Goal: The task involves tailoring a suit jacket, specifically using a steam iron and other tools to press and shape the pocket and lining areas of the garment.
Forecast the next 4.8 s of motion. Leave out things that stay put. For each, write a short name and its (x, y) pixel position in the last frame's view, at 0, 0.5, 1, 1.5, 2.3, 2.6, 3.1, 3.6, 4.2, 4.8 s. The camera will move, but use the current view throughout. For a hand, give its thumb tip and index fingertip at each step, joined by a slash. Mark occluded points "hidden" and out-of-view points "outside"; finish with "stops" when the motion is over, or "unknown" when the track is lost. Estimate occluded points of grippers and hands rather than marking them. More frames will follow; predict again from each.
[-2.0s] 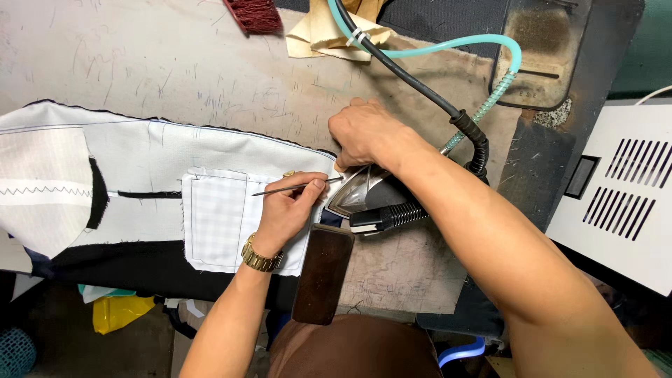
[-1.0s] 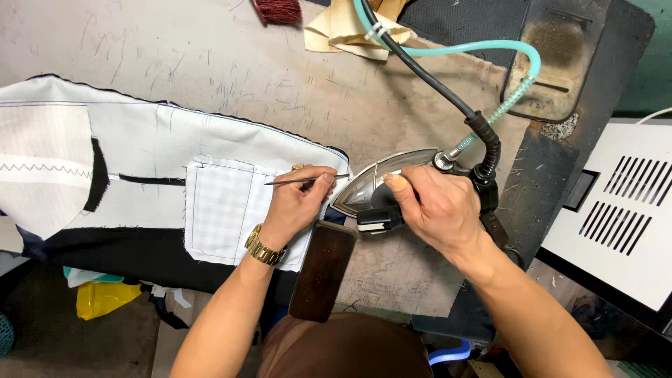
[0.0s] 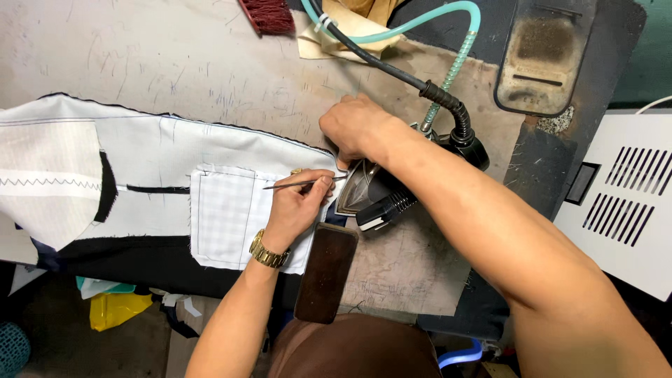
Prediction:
black and steel steam iron: (404, 184) (404, 184) (404, 184) (404, 175) (387, 172) (387, 172) (387, 172) (384, 161) stops
thin metal pointer tool: (306, 183) (299, 180) (301, 180) (299, 180) (299, 180) (297, 180) (294, 178) (293, 178) (293, 179) (274, 170)
left hand: (329, 175)/(336, 176) (323, 174)/(327, 170) (325, 173)/(330, 169) (321, 173)/(328, 170) (320, 173)/(326, 170) (319, 173)/(325, 170) (315, 171)/(320, 165) (314, 169)/(320, 166) (313, 170)/(320, 166) (294, 160)/(301, 157)
right hand: (344, 163)/(337, 138) (339, 163)/(332, 136) (340, 161)/(335, 137) (368, 167)/(378, 174) (343, 147)/(337, 130) (334, 154)/(335, 129) (328, 150)/(340, 134) (332, 153)/(349, 159) (329, 126)/(327, 130) (330, 151)/(322, 127)

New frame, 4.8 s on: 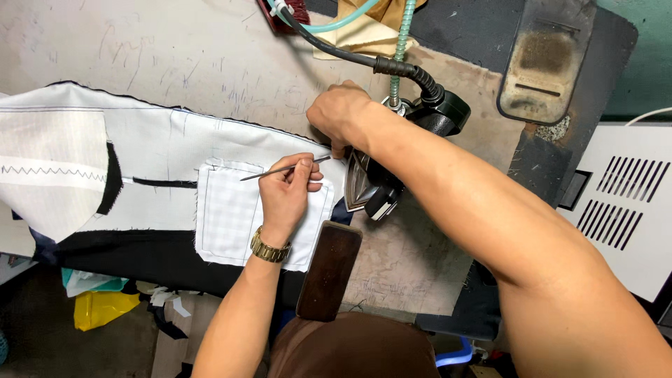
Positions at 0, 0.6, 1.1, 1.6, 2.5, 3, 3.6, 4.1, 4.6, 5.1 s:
black and steel steam iron: (395, 158) (395, 158) (395, 158) (395, 158) (395, 158) (394, 154) (383, 147) (384, 140) stops
thin metal pointer tool: (286, 168) (289, 171) (291, 172) (295, 178) (299, 177) (298, 176) (296, 177) (296, 175) (296, 171) (277, 193)
left hand: (306, 159)/(312, 157) (312, 163)/(316, 160) (312, 162)/(317, 156) (318, 169)/(322, 162) (319, 167)/(325, 162) (319, 165)/(324, 162) (317, 167)/(323, 165) (318, 166)/(323, 164) (319, 163)/(324, 161) (296, 187)/(305, 184)
right hand: (339, 152)/(331, 128) (338, 153)/(330, 127) (334, 153)/(329, 129) (332, 152)/(328, 127) (331, 151)/(326, 128) (361, 155)/(373, 155) (346, 163)/(360, 163) (388, 144)/(442, 109) (363, 195)/(397, 165) (364, 205)/(398, 187)

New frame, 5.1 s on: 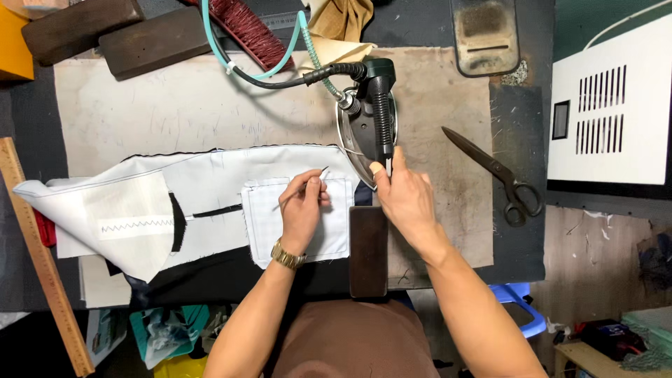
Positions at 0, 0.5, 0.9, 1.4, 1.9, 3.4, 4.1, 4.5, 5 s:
black and steel steam iron: (370, 119) (370, 122) (368, 120) (363, 121) (362, 131) (366, 140) (366, 135) (368, 134) (432, 101)
thin metal pointer tool: (302, 187) (291, 228) (308, 248) (294, 218) (316, 211) (340, 192) (342, 186) (343, 182) (344, 180)
left hand: (315, 177)/(322, 174) (288, 236)/(300, 233) (301, 272)/(322, 246) (291, 233)/(299, 214) (318, 221)/(316, 208) (335, 198)/(337, 196) (336, 194)/(336, 196) (328, 198)/(333, 196) (332, 196)/(339, 193)
right hand: (370, 169)/(395, 151) (379, 169)/(386, 174) (374, 168)/(385, 168) (371, 114)/(386, 102) (366, 123)/(376, 106) (370, 136)/(375, 128) (370, 130)/(374, 121) (375, 129)/(379, 116) (366, 221)/(381, 197)

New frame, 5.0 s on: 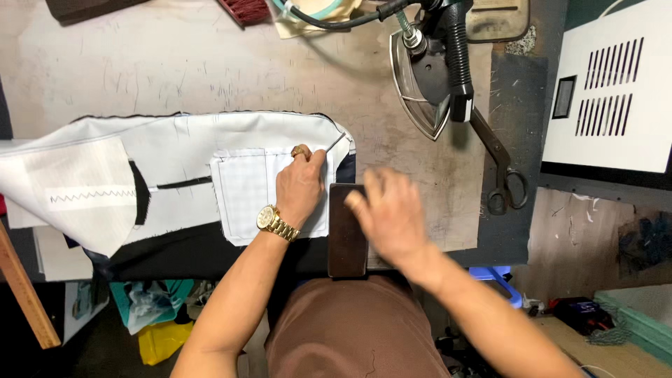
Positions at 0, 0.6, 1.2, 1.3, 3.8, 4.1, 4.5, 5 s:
thin metal pointer tool: (327, 150) (326, 149) (313, 161) (301, 176) (249, 140) (226, 70) (221, 38) (221, 37)
dark rounded pressing block: (349, 230) (388, 210) (357, 142) (356, 145) (355, 153) stops
black jacket panel with white interfacing and pocket: (195, 192) (193, 191) (192, 195) (192, 195) (192, 195) (192, 195) (192, 195) (182, 193)
left hand: (313, 167)/(321, 164) (311, 166)/(318, 164) (300, 177)/(305, 173) (293, 186)/(298, 183) (252, 151)/(253, 149) (223, 70)/(227, 76) (217, 72)/(223, 52) (246, 176)/(249, 160)
right hand: (347, 196)/(365, 171) (365, 209)/(396, 176) (336, 148)/(352, 121) (334, 149)/(353, 121) (403, 290)/(398, 293) (403, 264)/(393, 275) (342, 255)/(341, 252) (327, 223)/(339, 212)

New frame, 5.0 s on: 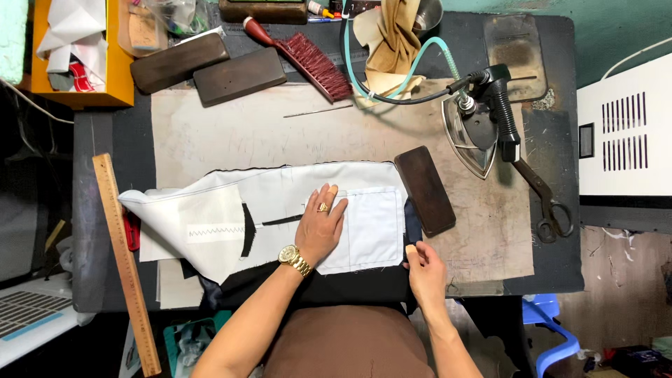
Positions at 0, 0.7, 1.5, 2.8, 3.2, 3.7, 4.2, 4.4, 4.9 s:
black and steel steam iron: (479, 121) (479, 121) (479, 121) (479, 121) (491, 119) (457, 128) (423, 125) (420, 125) (389, 201)
dark rounded pressing block: (424, 191) (424, 191) (428, 190) (497, 241) stops
black jacket panel with white interfacing and pocket: (284, 231) (286, 232) (286, 237) (297, 241) (287, 234) stops
left hand: (342, 214)/(346, 201) (397, 251)/(392, 243) (287, 247)/(280, 249) (419, 221)/(430, 205) (542, 129)/(515, 105) (468, 129)/(480, 101) (438, 134)/(421, 135) (439, 99)/(427, 112) (422, 202)/(419, 174)
right hand: (409, 251)/(416, 243) (417, 243)/(420, 231) (413, 210)/(431, 192) (476, 240)/(500, 229) stops

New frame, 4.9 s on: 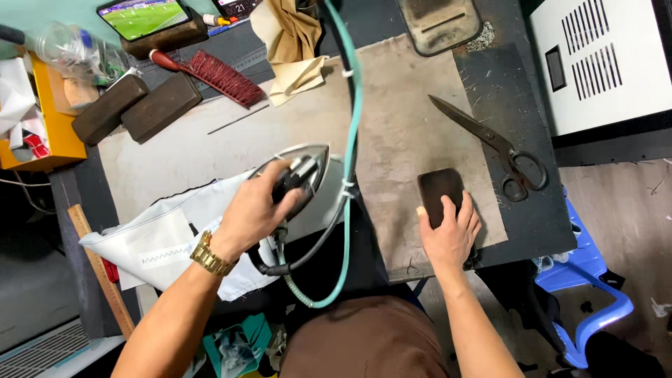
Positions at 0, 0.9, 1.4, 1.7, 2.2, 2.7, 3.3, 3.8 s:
black and steel steam iron: (286, 197) (305, 208) (302, 204) (310, 207) (305, 211) (299, 205) (401, 57) (436, 5)
left hand: (300, 194)/(295, 165) (315, 200)/(316, 178) (313, 194)/(315, 171) (317, 194)/(319, 164) (316, 201)/(312, 189) (309, 189)/(305, 156) outside/(402, 4) (399, 64)/(406, 46)
right hand: (423, 210)/(445, 200) (424, 210)/(444, 199) (425, 209)/(444, 199) (425, 210)/(445, 199) (425, 209)/(445, 198) (424, 210)/(444, 198) (424, 207)/(446, 196) (430, 137)/(448, 126)

